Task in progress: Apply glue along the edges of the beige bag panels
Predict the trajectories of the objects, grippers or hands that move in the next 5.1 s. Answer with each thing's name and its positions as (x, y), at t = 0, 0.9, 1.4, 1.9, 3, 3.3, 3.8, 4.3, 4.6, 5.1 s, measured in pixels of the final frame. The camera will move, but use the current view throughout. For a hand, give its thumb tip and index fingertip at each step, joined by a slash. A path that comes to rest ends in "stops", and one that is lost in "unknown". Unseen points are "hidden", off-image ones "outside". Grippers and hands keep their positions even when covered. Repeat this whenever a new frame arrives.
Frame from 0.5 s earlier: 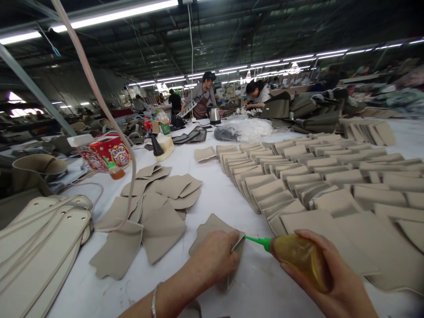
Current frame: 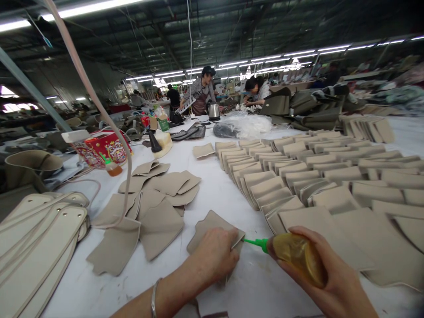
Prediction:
amber glue bottle with green nozzle: (295, 255) (298, 254) (291, 283) (296, 277) (293, 277) (294, 263) (293, 250) (297, 265) (297, 268) (296, 270)
left hand: (229, 251)/(234, 250) (229, 253)/(237, 243) (228, 251)/(238, 233) (228, 249)/(235, 232) (230, 249)/(235, 231) (230, 249)/(236, 232) (230, 250)/(237, 231) stops
right hand: (285, 254)/(290, 231) (287, 257)/(291, 235) (286, 277)/(287, 250) (288, 283)/(289, 254) (284, 281)/(288, 253) (286, 264)/(291, 242) (285, 253)/(291, 234) (286, 260)/(291, 238) (287, 265)/(291, 241) (288, 270)/(291, 245)

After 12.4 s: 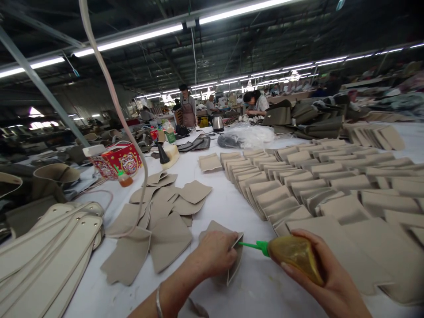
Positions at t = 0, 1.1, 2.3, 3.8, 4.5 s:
amber glue bottle with green nozzle: (295, 256) (295, 256) (298, 259) (298, 286) (297, 293)
left hand: (230, 251)/(243, 237) (236, 257)/(241, 241) (236, 256)/(242, 244) (240, 258)/(240, 238) (240, 258)/(240, 238)
right hand: (287, 256)/(294, 235) (286, 255)/(289, 234) (289, 258)/(293, 237) (289, 291)/(290, 263) (288, 296)/(289, 265)

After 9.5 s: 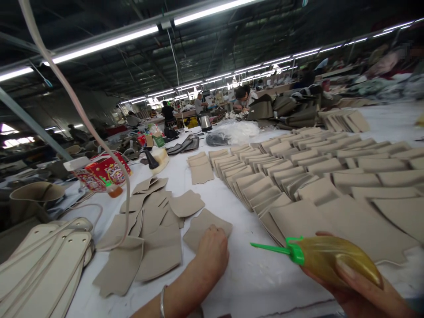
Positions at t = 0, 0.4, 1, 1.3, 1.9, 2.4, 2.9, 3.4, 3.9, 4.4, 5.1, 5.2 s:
amber glue bottle with green nozzle: (335, 260) (322, 255) (274, 245) (276, 247) (277, 245) (274, 252) (275, 256) (274, 273) (278, 257) (277, 267) (278, 253) (279, 262)
beige bag panel: (206, 230) (205, 234) (209, 241) (210, 241) (209, 242) stops
left hand: (218, 247)/(221, 241) (218, 245)/(224, 245) (222, 251)/(236, 241) (222, 252)/(237, 240) (222, 252)/(238, 240) (221, 252)/(235, 234) stops
right hand: (335, 259)/(321, 237) (316, 252)/(316, 229) (265, 244)/(267, 225) (265, 247)/(269, 225) (267, 247)/(273, 226) (264, 251)/(270, 230) (266, 258)/(271, 237) (266, 273)/(267, 245) (270, 262)/(272, 239) (270, 267)/(270, 243) (271, 258)/(274, 236) (271, 263)/(273, 240)

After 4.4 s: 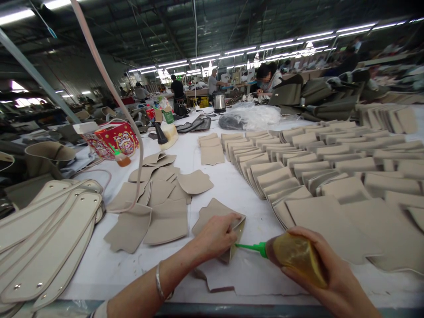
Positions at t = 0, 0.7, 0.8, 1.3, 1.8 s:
amber glue bottle with green nozzle: (296, 256) (298, 243) (298, 252) (289, 266) (292, 259)
right hand: (287, 255)/(290, 232) (291, 247)/(295, 226) (290, 252)/(293, 230) (283, 262)/(288, 240) (284, 258)/(288, 237)

